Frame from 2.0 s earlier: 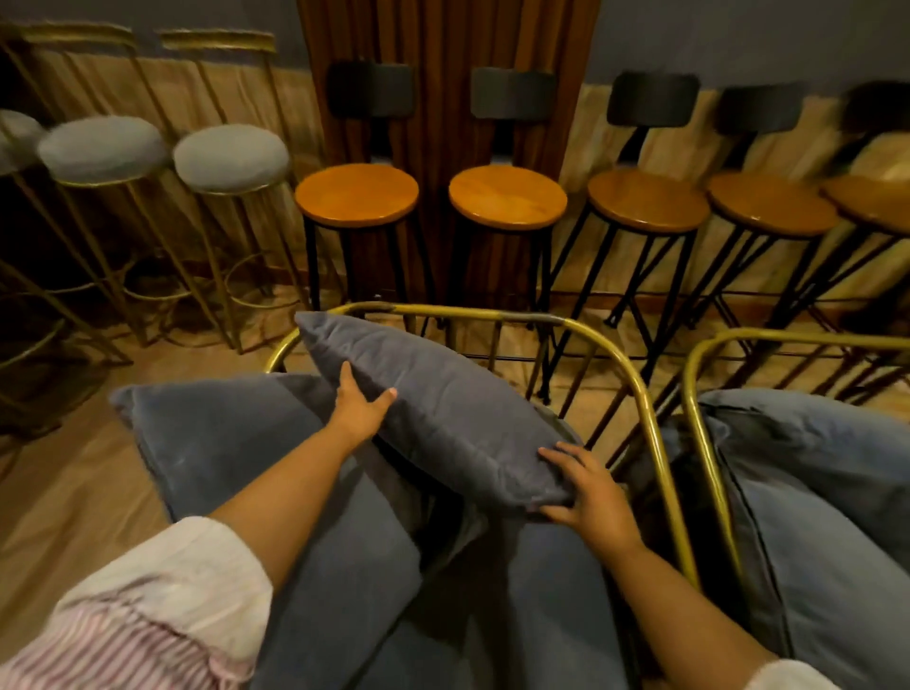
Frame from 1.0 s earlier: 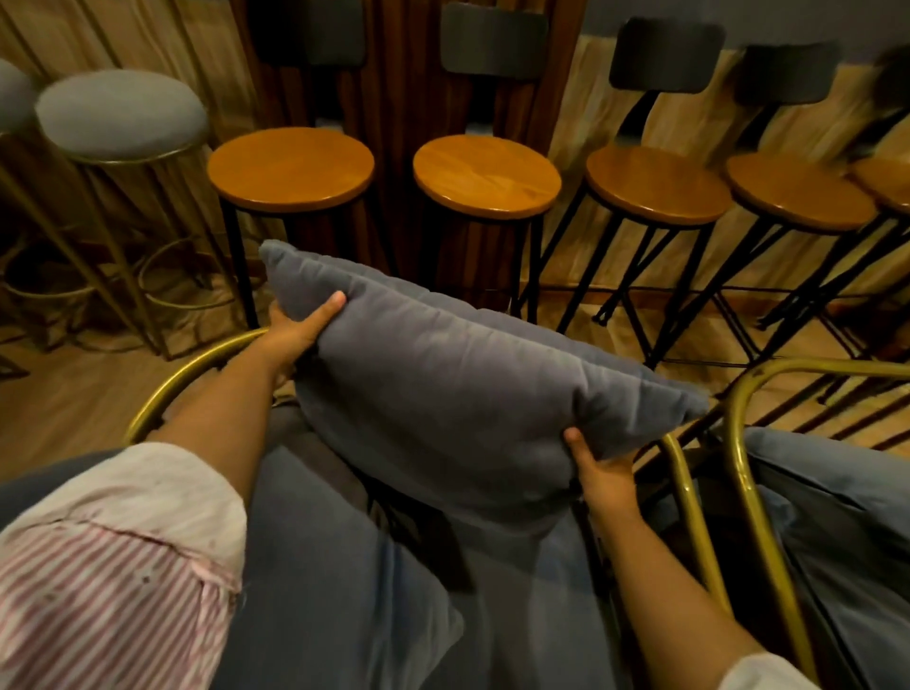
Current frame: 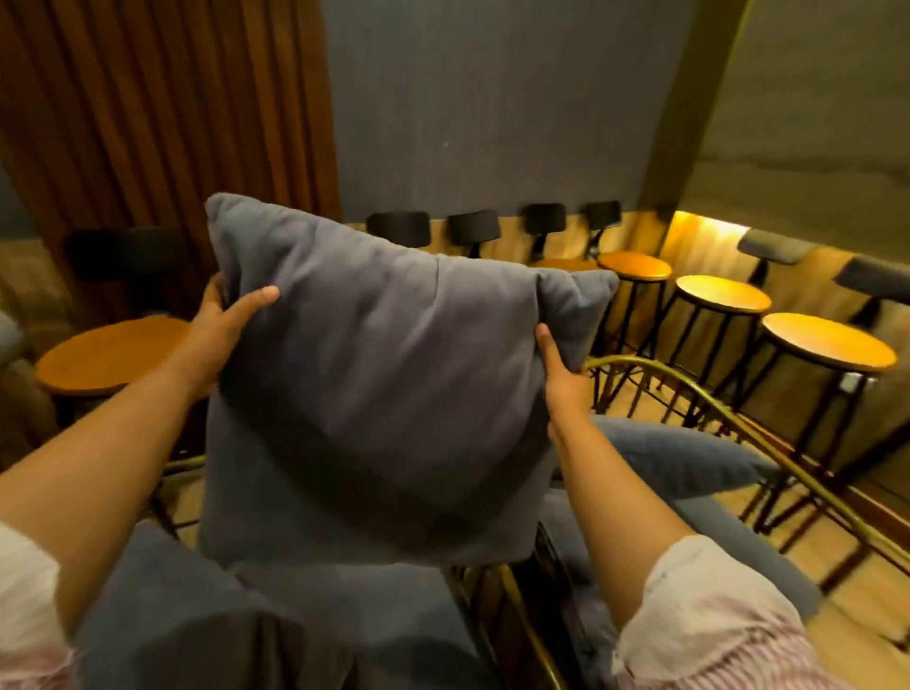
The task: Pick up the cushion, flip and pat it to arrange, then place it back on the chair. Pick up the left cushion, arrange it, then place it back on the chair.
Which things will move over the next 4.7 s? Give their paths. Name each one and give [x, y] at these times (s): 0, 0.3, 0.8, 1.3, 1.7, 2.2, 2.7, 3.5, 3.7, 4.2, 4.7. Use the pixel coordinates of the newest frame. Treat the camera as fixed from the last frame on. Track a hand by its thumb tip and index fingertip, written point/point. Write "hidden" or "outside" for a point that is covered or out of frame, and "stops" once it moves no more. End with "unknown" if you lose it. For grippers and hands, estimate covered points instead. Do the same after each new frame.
grey-blue velvet cushion: [391, 391] [477, 408] [513, 389] [577, 500] [564, 513] [576, 487] [618, 462] stops
grey-blue velvet cushion: [185, 626] [185, 626] [185, 626] [185, 626] [185, 626] [185, 626] [185, 626] outside outside outside outside
left hand: [277, 284]/[233, 261] [458, 273]/[409, 247] [580, 195]/[525, 188] [643, 346]/[578, 327] [648, 423]/[606, 383] [634, 420]/[609, 391] [408, 553]/[378, 511] outside outside outside outside
right hand: [540, 325]/[538, 362] [691, 330]/[682, 380] [758, 264]/[734, 310] [734, 359]/[750, 374] [689, 413]/[715, 399] [689, 410]/[701, 393] [489, 516]/[488, 492] [199, 625]/[230, 598] [191, 604]/[211, 592] [210, 603]/[247, 591] [338, 609]/[376, 598]

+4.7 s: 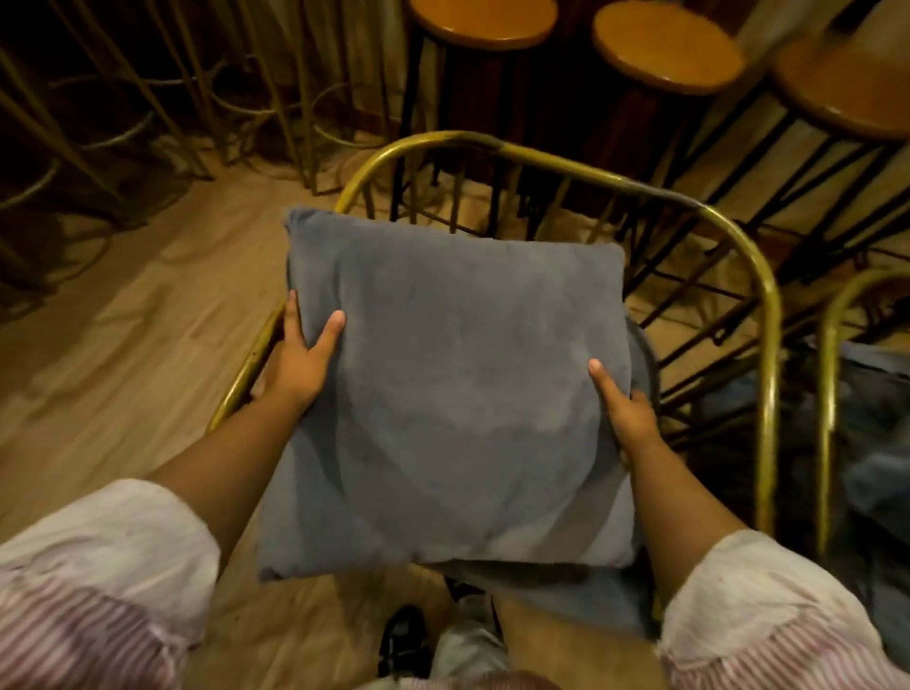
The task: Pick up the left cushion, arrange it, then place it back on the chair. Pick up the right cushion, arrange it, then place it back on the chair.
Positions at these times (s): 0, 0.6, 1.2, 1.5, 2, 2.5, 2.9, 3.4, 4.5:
grey-blue velvet cushion: [884, 455] [884, 455] [884, 455] [884, 455] [884, 455] outside outside outside [585, 173]
grey-blue velvet cushion: [455, 398] [478, 467] [473, 469] [488, 431] stops
left hand: [337, 308]/[291, 287] [442, 350]/[407, 331] [465, 407]/[449, 380] [702, 398]/[675, 395] outside outside outside outside [525, 143]/[465, 78]
right hand: [590, 361]/[612, 379] [616, 448]/[635, 473] [604, 469]/[612, 484] [835, 475]/[821, 518] unknown

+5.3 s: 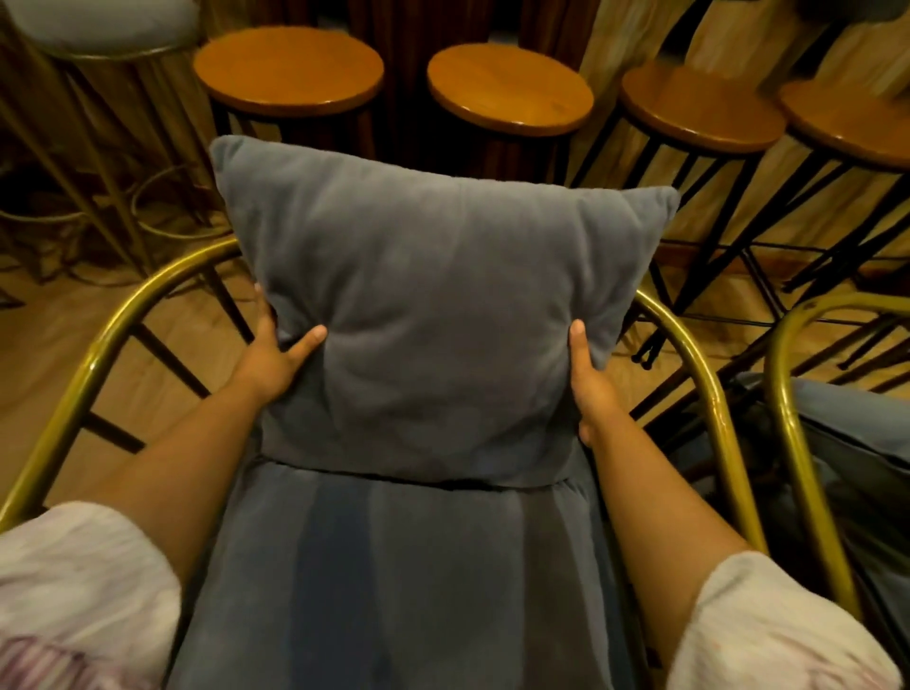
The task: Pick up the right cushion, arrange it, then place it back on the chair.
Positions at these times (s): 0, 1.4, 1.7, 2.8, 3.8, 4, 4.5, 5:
grey-blue velvet cushion: [441, 320] [427, 268] stops
grey-blue velvet cushion: [860, 427] [860, 427] [853, 488] [864, 506] [503, 499] [441, 570] [429, 609] [367, 557]
left hand: [323, 324]/[262, 284] outside outside outside unknown
right hand: [577, 313]/[585, 327] outside outside outside outside outside outside/[707, 663] outside

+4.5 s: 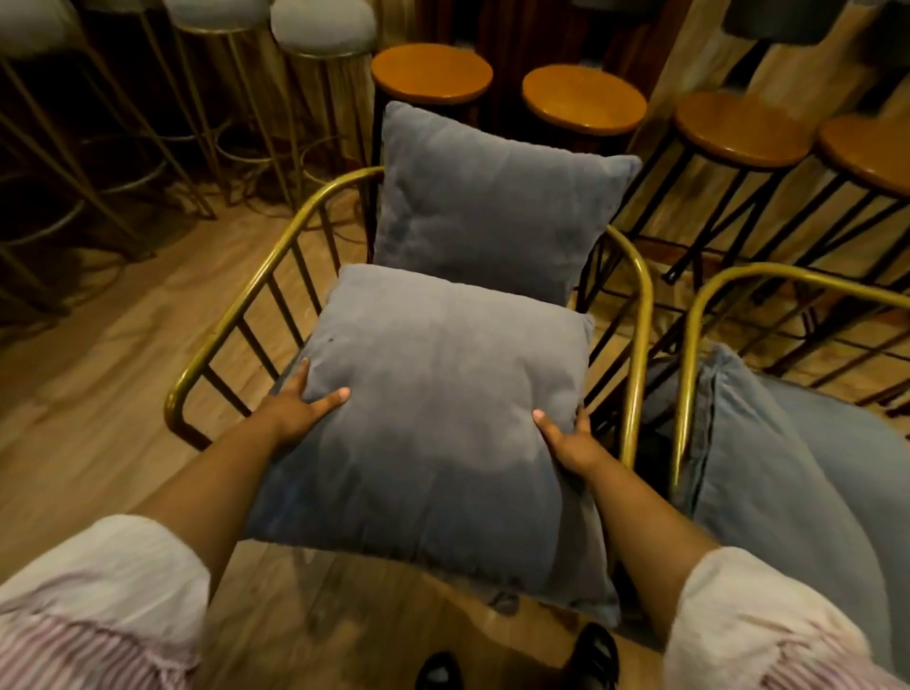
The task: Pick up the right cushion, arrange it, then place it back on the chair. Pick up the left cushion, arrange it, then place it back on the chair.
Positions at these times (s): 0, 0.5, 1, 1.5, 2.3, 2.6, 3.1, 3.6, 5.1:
grey-blue velvet cushion: [441, 427] [410, 383] [410, 383] [410, 383] [410, 383] [410, 383] [410, 383] [410, 383] [555, 356]
grey-blue velvet cushion: [782, 512] [782, 512] [768, 579] [763, 573] [906, 605] [856, 612] [832, 601] stops
left hand: [355, 388]/[303, 359] [608, 364]/[560, 326] [809, 479]/[743, 422] [819, 492]/[726, 417] [869, 522]/[801, 466] [795, 539]/[734, 494] [860, 527]/[814, 472] [580, 401]/[552, 356] [505, 244]/[454, 251]
right hand: [526, 410]/[578, 405] [749, 395]/[735, 408] outside/[896, 595] outside/[865, 625] outside outside outside [650, 429]/[644, 414] [834, 359]/[838, 352]

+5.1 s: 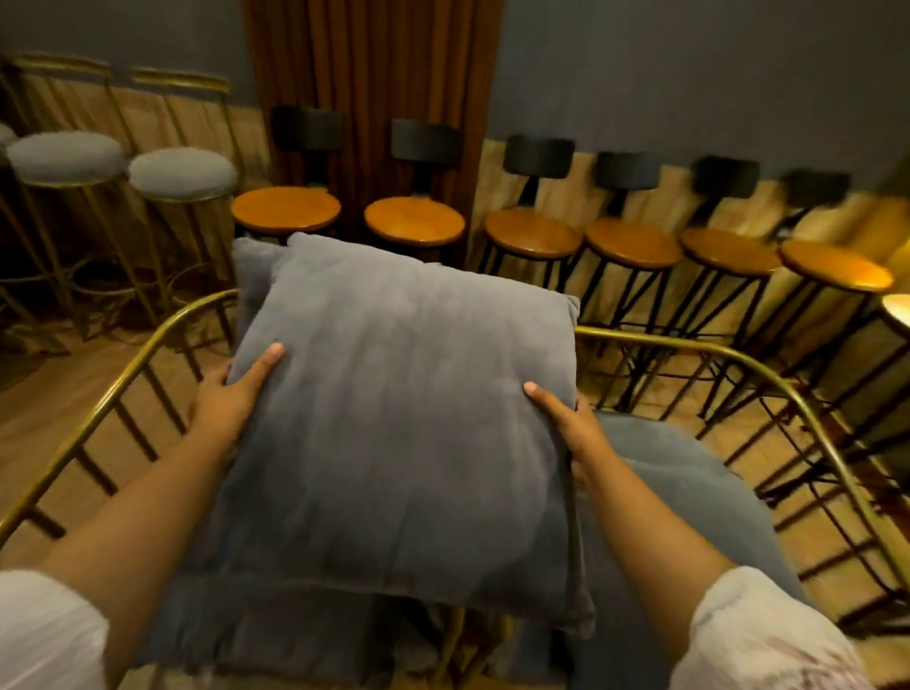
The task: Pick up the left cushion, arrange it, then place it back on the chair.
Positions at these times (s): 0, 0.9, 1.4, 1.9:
grey-blue velvet cushion: [405, 427] [625, 422] [604, 343] [595, 404]
left hand: [279, 344]/[256, 354] [679, 349]/[612, 353] [631, 300]/[585, 297] [598, 369]/[565, 362]
right hand: [526, 385]/[549, 381] [860, 383]/[858, 371] [773, 316]/[756, 335] [732, 373]/[735, 380]

